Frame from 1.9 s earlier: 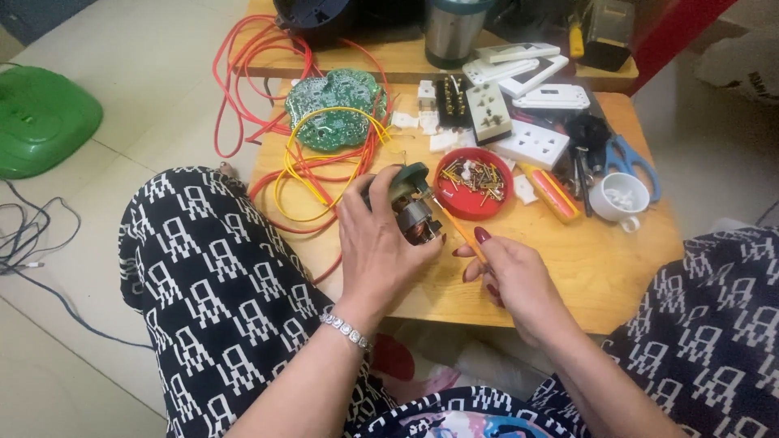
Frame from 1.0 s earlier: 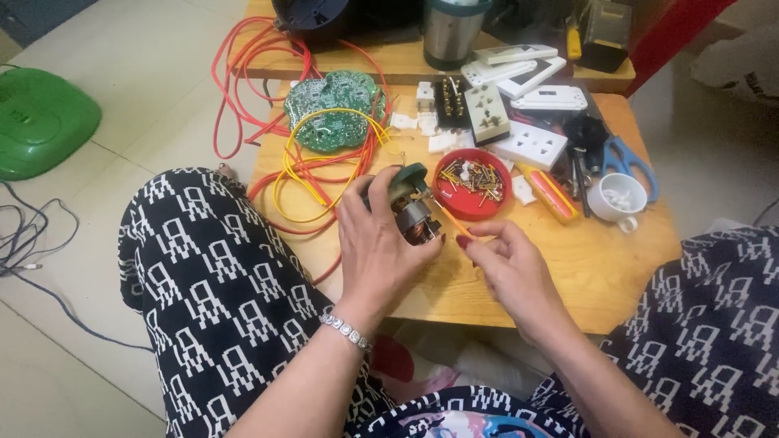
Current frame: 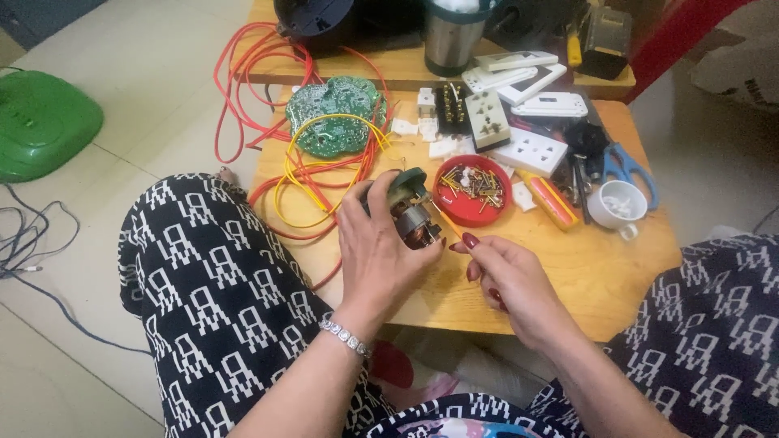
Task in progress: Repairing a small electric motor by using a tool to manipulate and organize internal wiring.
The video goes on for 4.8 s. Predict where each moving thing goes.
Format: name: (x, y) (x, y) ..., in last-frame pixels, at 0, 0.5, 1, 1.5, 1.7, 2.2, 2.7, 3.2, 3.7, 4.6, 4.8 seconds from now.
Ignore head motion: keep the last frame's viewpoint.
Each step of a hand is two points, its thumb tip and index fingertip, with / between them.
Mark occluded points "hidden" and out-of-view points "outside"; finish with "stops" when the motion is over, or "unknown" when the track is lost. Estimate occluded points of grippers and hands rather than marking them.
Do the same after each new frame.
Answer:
small electric motor with dark green round base: (411, 214) (387, 204) (427, 260) (425, 268) (425, 268) (415, 254) (410, 253) (423, 222) (427, 219) (404, 200) (400, 195)
thin orange tester screwdriver: (461, 236) (480, 232) (470, 237) (480, 229) (477, 228) (465, 245) (468, 251) (473, 240) stops
left hand: (434, 244)/(391, 166) (425, 213)/(355, 170) (453, 242)/(404, 216) (450, 238)/(405, 238) (454, 243)/(410, 248) (411, 206)/(369, 199) (417, 213)/(371, 233) (457, 249)/(390, 180) (466, 251)/(396, 177) (446, 233)/(363, 158) (445, 227)/(356, 154)
right hand: (472, 238)/(458, 250) (471, 239)/(465, 250) (463, 251)/(446, 240) (473, 239)/(455, 235) (472, 240)/(453, 240) (461, 258)/(450, 270) (462, 247)/(450, 256) (471, 241)/(453, 239) (463, 229)/(445, 225) (482, 256)/(476, 234) (485, 259)/(476, 238)

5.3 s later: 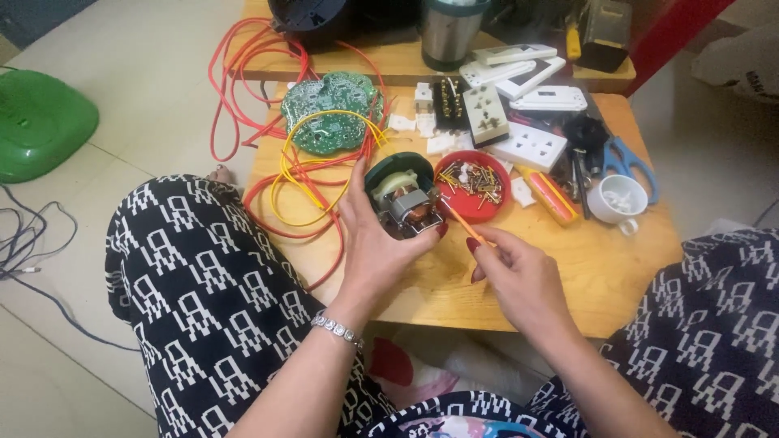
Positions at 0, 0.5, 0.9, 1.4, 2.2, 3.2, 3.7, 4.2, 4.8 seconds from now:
thin orange tester screwdriver: (470, 231) (470, 231) (470, 232) (473, 236) (476, 249) (469, 229) (475, 235) stops
left hand: (447, 231)/(360, 151) (445, 231)/(364, 150) (449, 232)/(371, 152) (448, 235)/(375, 153) stops
right hand: (479, 248)/(471, 234) (476, 248)/(468, 234) (477, 249)/(469, 235) (480, 250)/(471, 231) (477, 234)/(466, 249) (481, 248)/(473, 239) (476, 249)/(472, 230) (477, 238)/(475, 244) (478, 238)/(465, 231)

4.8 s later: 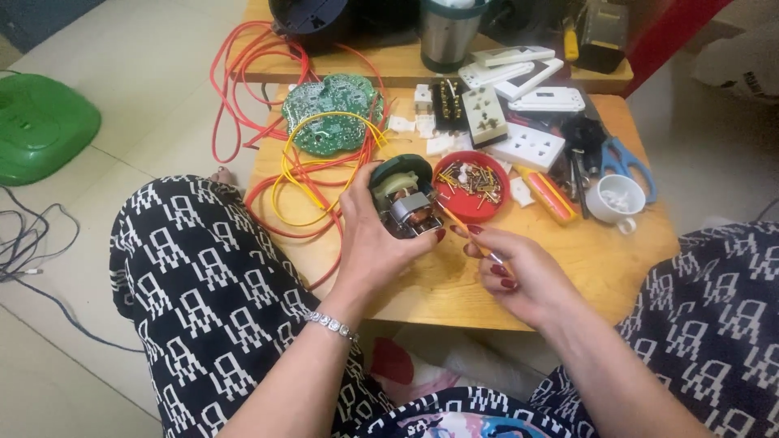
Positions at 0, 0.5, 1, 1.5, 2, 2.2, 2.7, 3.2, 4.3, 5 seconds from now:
thin orange tester screwdriver: (473, 238) (474, 241) (468, 234) (470, 235) (465, 227) (468, 236) (464, 227) (467, 232) (460, 221) (460, 223)
right hand: (476, 237)/(464, 230) (476, 234)/(469, 238) (473, 249)/(459, 224) (480, 238)/(469, 237) (472, 245)/(463, 228) (474, 240)/(473, 246) (473, 228)/(459, 229) (468, 248)/(459, 223) (477, 238)/(461, 221) (467, 238)/(455, 214)

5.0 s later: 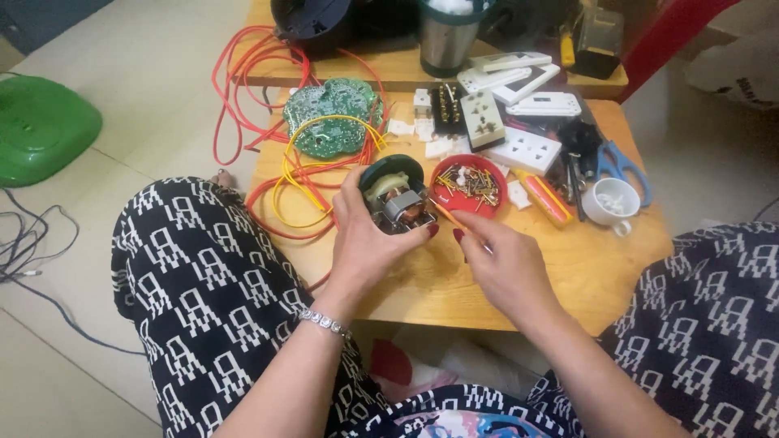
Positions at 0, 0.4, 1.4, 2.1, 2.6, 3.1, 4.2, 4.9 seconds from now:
small electric motor with dark green round base: (397, 197) (396, 195) (419, 214) (411, 235) (411, 227) (365, 200) (396, 211) (393, 209)
thin orange tester screwdriver: (458, 224) (451, 217) (469, 213) (456, 234) (462, 239) (464, 245) (460, 243) (460, 231)
left hand: (429, 231)/(366, 163) (431, 228)/(365, 163) (395, 174)/(400, 199) (389, 200)/(383, 201) (419, 240)/(396, 193) (361, 187)/(344, 186) (411, 224)/(381, 180) (403, 226)/(373, 190)
right hand: (464, 238)/(452, 215) (462, 236)/(450, 217) (478, 222)/(466, 215) (457, 245)/(456, 225) (466, 232)/(461, 224) (469, 225)/(458, 226) (463, 227)/(454, 226) (462, 242)/(456, 219)

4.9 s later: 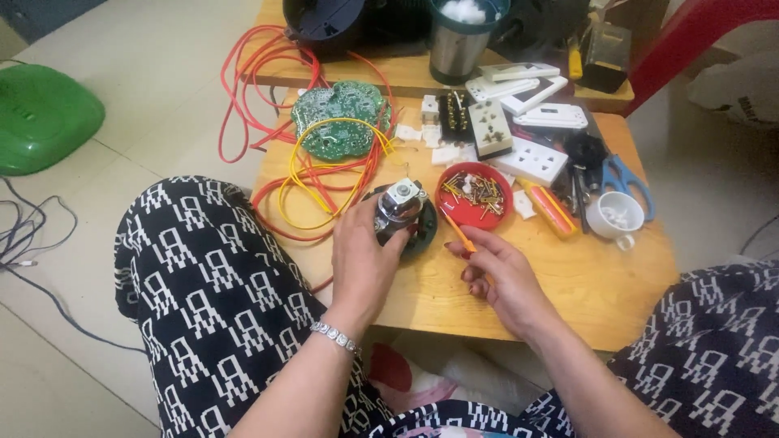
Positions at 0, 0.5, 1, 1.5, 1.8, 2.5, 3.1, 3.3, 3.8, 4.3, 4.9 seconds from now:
small electric motor with dark green round base: (400, 218) (404, 214) (406, 210) (417, 209) (411, 208) (415, 209) (427, 226) (452, 251) (541, 282) (597, 263) (644, 259)
thin orange tester screwdriver: (466, 242) (463, 239) (461, 234) (466, 236) (464, 234) (464, 263) (454, 350) (447, 368) (429, 362) (415, 354) (360, 331)
left hand: (411, 235)/(382, 197) (406, 234)/(379, 198) (403, 233)/(376, 195) (422, 237)/(389, 194) (387, 220)/(369, 187) (394, 227)/(382, 186) (422, 240)/(404, 201) (442, 264)/(430, 220) (499, 296)/(488, 240) (541, 286)/(539, 271) (609, 322)/(607, 307)
right hand: (469, 253)/(463, 229) (466, 254)/(463, 227) (465, 243)/(463, 225) (473, 235)/(462, 231) (472, 234)/(461, 234) (462, 260)/(450, 257) (454, 356)/(425, 368) (446, 375)/(418, 385) (417, 348)/(408, 354) (440, 349)/(439, 362) (444, 331)/(443, 343)

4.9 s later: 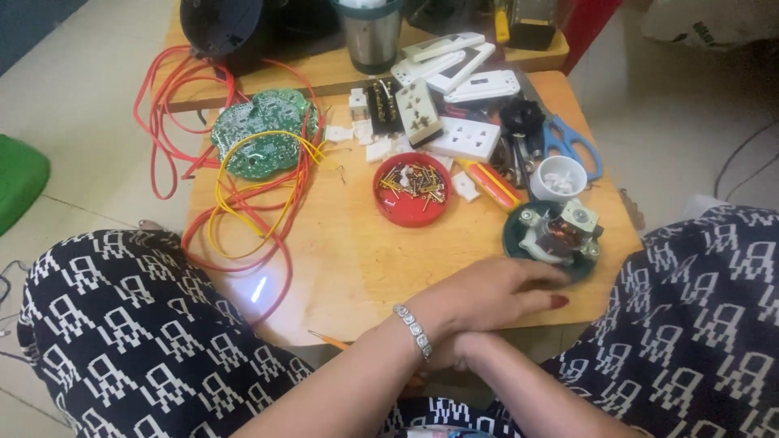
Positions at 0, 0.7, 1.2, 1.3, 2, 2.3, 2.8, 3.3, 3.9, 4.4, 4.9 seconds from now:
small electric motor with dark green round base: (554, 238) (572, 231) (572, 210) (575, 208) (579, 197) stops
thin orange tester screwdriver: (333, 342) (330, 343) (325, 347) (326, 348) (427, 326) (424, 263) (471, 197) (485, 189) (545, 164) (591, 145) (580, 135)
white cup with small white pieces: (559, 180) (566, 169) (569, 154) (572, 150) (576, 139) stops
blue-handled scissors: (565, 137) (577, 135) (584, 132) (587, 130) (570, 121) (570, 121) (570, 121) (570, 121) (562, 120) (554, 116) (554, 116)
left hand: (557, 301)/(562, 282) (557, 301)/(564, 284) (566, 304)/(553, 256) (564, 309)/(552, 257) (435, 225)/(447, 204) (381, 208)/(384, 190) (395, 217)/(402, 211) (451, 231)/(453, 209) (490, 220)/(497, 195) (504, 207)/(513, 181) (502, 204)/(510, 181)
right hand: (420, 327)/(420, 340) (450, 344)/(450, 355) (422, 353)/(421, 370) (409, 355)/(408, 375) (416, 324)/(403, 333) (424, 258)/(416, 272) (465, 210)/(460, 193) (467, 187)/(472, 179) (606, 148)/(594, 158) (601, 146)/(595, 147) (599, 145)/(590, 137)

